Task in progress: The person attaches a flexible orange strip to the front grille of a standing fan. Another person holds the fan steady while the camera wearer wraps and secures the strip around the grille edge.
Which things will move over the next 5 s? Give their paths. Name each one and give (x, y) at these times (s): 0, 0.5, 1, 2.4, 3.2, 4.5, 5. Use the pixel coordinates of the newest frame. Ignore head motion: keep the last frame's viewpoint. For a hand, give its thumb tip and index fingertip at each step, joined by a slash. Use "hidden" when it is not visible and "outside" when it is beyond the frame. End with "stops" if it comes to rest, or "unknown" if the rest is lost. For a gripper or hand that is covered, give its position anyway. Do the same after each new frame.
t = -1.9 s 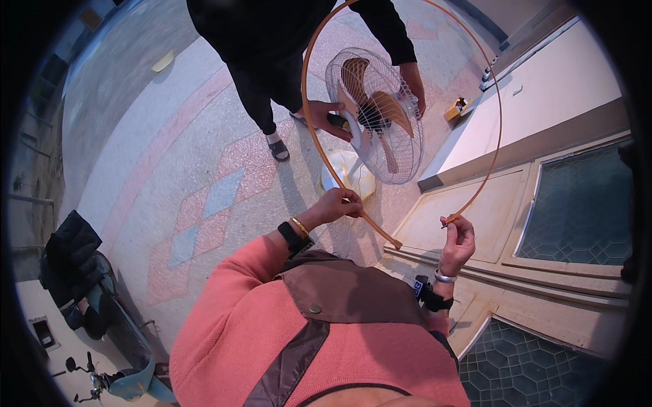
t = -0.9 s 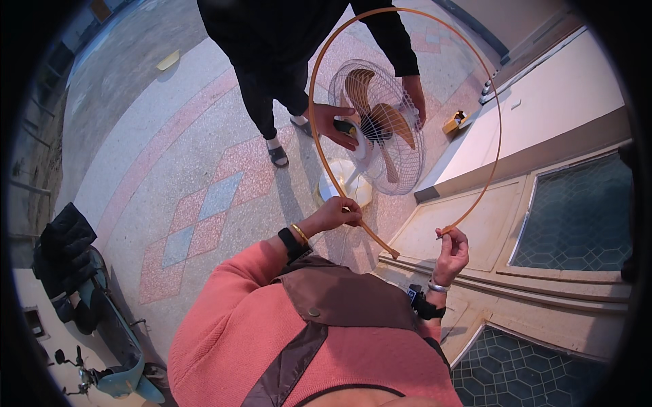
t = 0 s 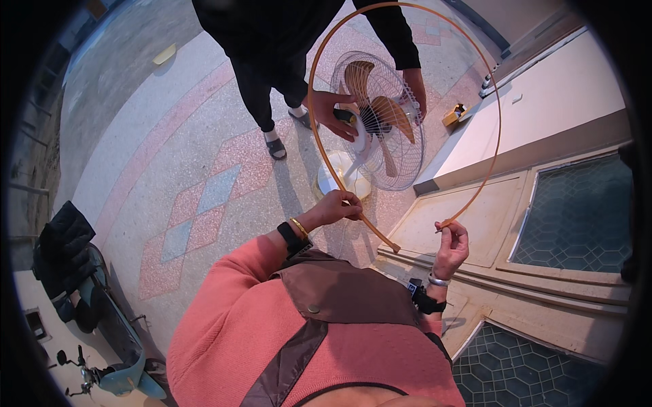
flexible orange plastic rim strip: (375, 6) (373, 6) outside (307, 20) (295, 43) stops
left hand: (360, 209)/(360, 211) (355, 207)/(354, 207) (344, 191)/(344, 192) (340, 185)/(340, 187) (345, 188)/(345, 189) (350, 195)/(350, 196) (347, 197)/(347, 198)
right hand: (445, 228)/(449, 224) (456, 185)/(449, 176) (417, 105)/(423, 103) (423, 113)/(428, 112) (423, 116)/(427, 111) (424, 113)/(428, 106) (420, 117)/(426, 103)

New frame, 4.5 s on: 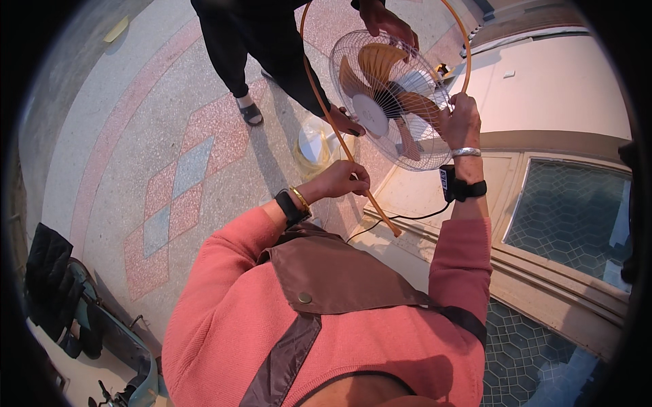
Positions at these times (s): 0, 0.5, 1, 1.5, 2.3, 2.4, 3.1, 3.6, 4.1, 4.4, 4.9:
flexible orange plastic rim strip: (308, 6) (308, 6) outside outside outside (375, 0) outside outside outside (356, 7) (333, 22)
left hand: (366, 186)/(365, 186) (363, 187)/(362, 188) (361, 192)/(360, 192) (367, 191)/(367, 192) (370, 177)/(370, 180) (368, 174)/(367, 177) (337, 105)/(336, 106) (321, 64)/(317, 66) (338, 56)/(336, 55) (272, 126)/(274, 125) (332, 98)/(335, 99)
right hand: (448, 106)/(454, 100) (446, 112)/(455, 99) (482, 133)/(480, 119) (463, 173)/(475, 159) (449, 182)/(459, 169) (451, 182)/(460, 168) (459, 167)/(469, 151) (433, 158)/(441, 140) (456, 163)/(466, 144) (464, 171)/(476, 150) (493, 184)/(509, 174)

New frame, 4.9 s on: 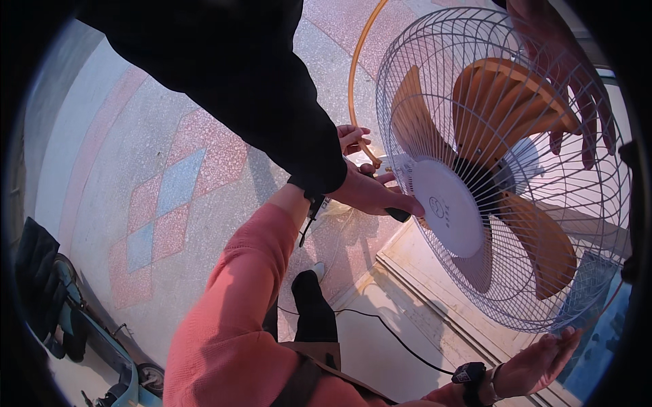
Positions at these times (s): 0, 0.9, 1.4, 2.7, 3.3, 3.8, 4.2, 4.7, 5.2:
flexible orange plastic rim strip: (383, 4) hidden hidden hidden hidden hidden hidden hidden (374, 78)
left hand: (362, 130)/(365, 131) (374, 188)/(374, 186) (370, 180)/(370, 178) (375, 180)/(375, 178) (376, 182)/(376, 182) (381, 187)/(382, 187) (382, 190)/(383, 189) (382, 191)/(382, 189) (387, 203)/(389, 202)
right hand: (557, 346)/(578, 331) (529, 321)/(546, 314) (515, 311)/(532, 307) (521, 313)/(537, 306) (513, 305)/(527, 300) (516, 319)/(532, 317) (522, 309)/(536, 308) (520, 293)/(534, 291) (502, 285)/(517, 283)

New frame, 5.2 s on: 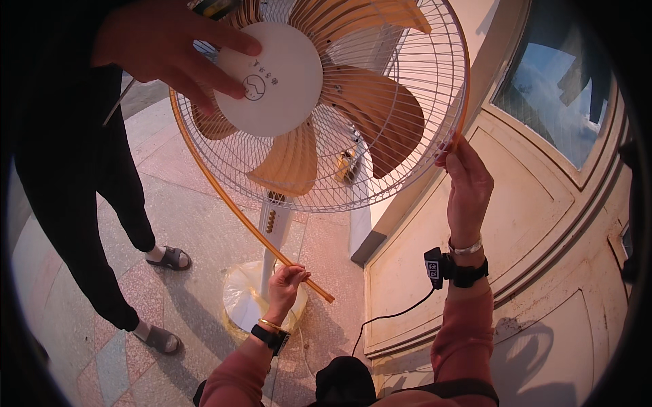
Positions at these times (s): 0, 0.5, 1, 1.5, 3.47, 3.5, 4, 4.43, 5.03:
flexible orange plastic rim strip: (175, 107) (188, 140) (190, 124) (185, 69) (227, 184) (224, 181) (191, 116) (190, 84) (191, 58)
left hand: (303, 273)/(303, 271) (341, 268)/(341, 264) (359, 255)/(359, 253) (330, 268)/(328, 266) (374, 223)/(373, 220) (374, 220)/(374, 218) (370, 212)/(371, 205) (365, 214)/(357, 203) (357, 218)/(345, 204)
right hand: (452, 156)/(454, 132) (453, 152)/(461, 130) (459, 154)/(466, 132) (460, 158)/(467, 139) (440, 151)/(444, 131) (439, 151)/(442, 130) (436, 153)/(438, 134) (432, 154)/(433, 137) (426, 154)/(427, 136)

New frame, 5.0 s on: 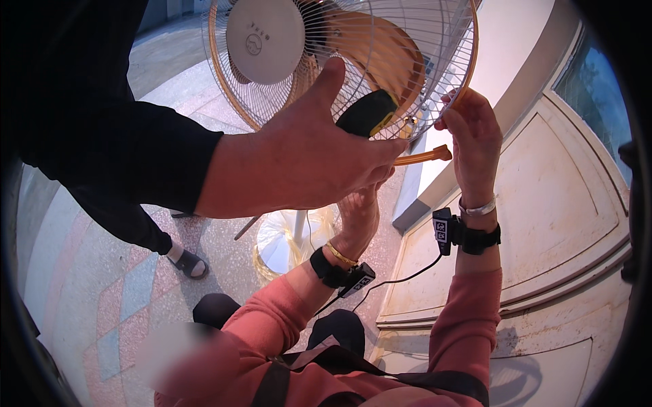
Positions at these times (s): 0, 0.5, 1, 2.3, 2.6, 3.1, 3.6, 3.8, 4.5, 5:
flexible orange plastic rim strip: (213, 20) (207, 42) (205, 47) (207, 19) (205, 26) (205, 44) outside outside outside outside
left hand: (374, 168)/(366, 153) (329, 82)/(399, 113) (313, 64)/(384, 87) (370, 151)/(373, 142) (369, 153)/(372, 143) (370, 153)/(373, 143) (372, 163)/(374, 150) (371, 162)/(373, 150) (384, 162)/(386, 152) (389, 166)/(392, 157)
right hand: (447, 109)/(452, 91) (454, 118)/(453, 99) (451, 117)/(449, 97) (434, 129)/(442, 102) (437, 132)/(450, 116) (444, 129)/(449, 119) (437, 131)/(446, 122) (432, 128)/(442, 120) (442, 134)/(451, 128) (450, 132)/(455, 129)

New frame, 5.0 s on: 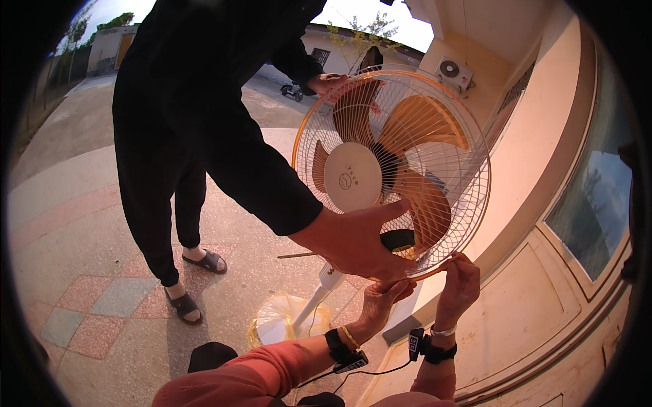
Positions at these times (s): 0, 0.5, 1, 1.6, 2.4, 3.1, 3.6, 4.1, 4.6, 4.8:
flexible orange plastic rim strip: (369, 74) (373, 74) (371, 77) (370, 72) (389, 66) (394, 68) (402, 65) (391, 65) stops
left hand: (403, 283)/(407, 277) (402, 282)/(407, 278) (401, 283)/(407, 280) (406, 279)/(412, 277) (398, 294)/(403, 291) (393, 297)/(399, 295) (392, 305)/(396, 303) (381, 303)/(385, 302) (353, 300)/(354, 300) (352, 301)/(354, 301)
right hand: (453, 265)/(457, 263) (449, 263)/(455, 262) (451, 267)/(455, 266) (462, 267)/(464, 270) (478, 257)/(485, 256) (475, 253)/(480, 254) (455, 268)/(460, 269) (465, 266)/(470, 266) (483, 253)/(483, 253) (483, 253)/(484, 252)

